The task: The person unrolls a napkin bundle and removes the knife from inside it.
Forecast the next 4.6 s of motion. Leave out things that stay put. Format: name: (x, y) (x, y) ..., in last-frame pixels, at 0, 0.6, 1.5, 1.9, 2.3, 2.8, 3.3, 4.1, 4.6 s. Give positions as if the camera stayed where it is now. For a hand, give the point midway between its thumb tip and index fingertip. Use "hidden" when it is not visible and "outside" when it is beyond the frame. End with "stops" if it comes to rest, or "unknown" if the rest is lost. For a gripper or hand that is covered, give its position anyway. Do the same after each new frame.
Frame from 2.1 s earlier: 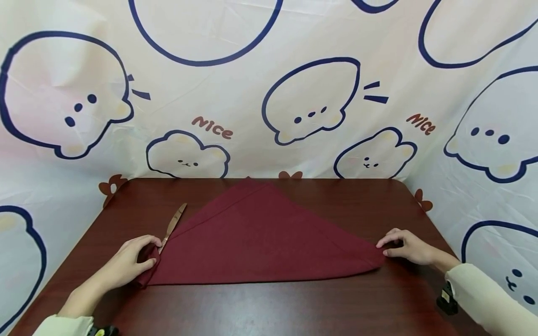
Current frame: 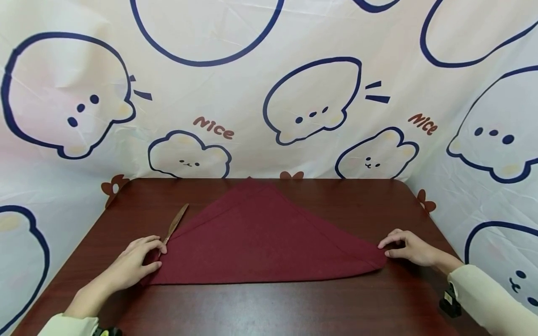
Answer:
copper table knife: (169, 234) (168, 234) (167, 234) (165, 234) (158, 231) (156, 232) (154, 234) stops
left hand: (158, 260) (154, 258) (151, 257) (147, 255) (143, 254) (142, 255) (140, 253) (136, 249) (137, 244)

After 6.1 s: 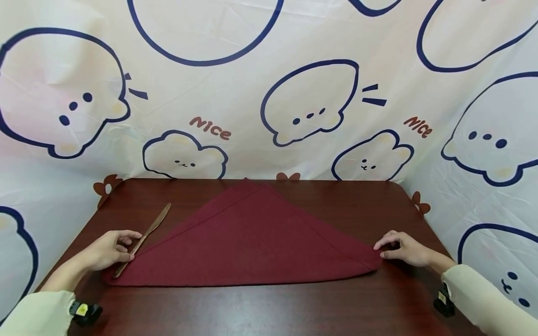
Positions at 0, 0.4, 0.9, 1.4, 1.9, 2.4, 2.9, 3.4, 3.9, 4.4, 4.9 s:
copper table knife: (145, 237) (143, 237) (142, 237) (142, 237) (141, 236) (142, 237) (144, 235) (138, 231) (133, 225) (155, 219) (178, 213)
left hand: (132, 245) (131, 245) (130, 245) (131, 244) (130, 244) (131, 244) (130, 249) (126, 244) (121, 238) unknown

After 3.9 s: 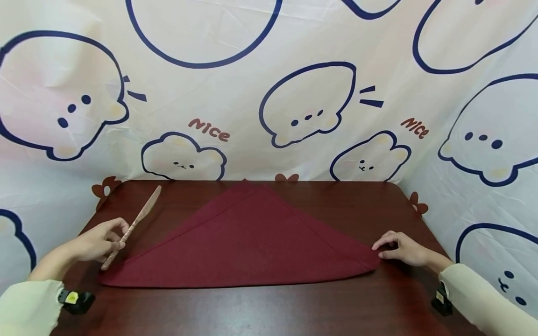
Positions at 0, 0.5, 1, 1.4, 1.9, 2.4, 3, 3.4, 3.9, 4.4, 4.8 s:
copper table knife: (132, 227) (154, 221) (177, 215) (202, 213) (231, 209) (253, 205) (278, 205) (289, 204) (295, 199) (303, 201) (313, 201)

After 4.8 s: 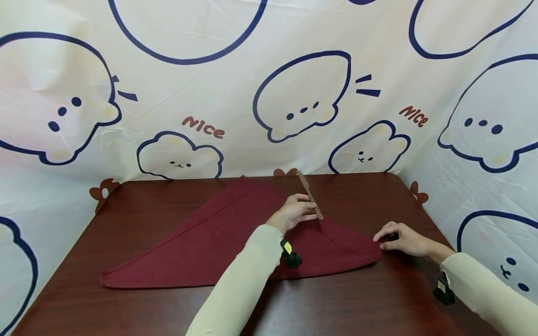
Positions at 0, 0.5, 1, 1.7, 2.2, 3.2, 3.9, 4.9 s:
left hand: (308, 201) (316, 202) (317, 204) (320, 206) (322, 208) (320, 204) (306, 206) (261, 214)

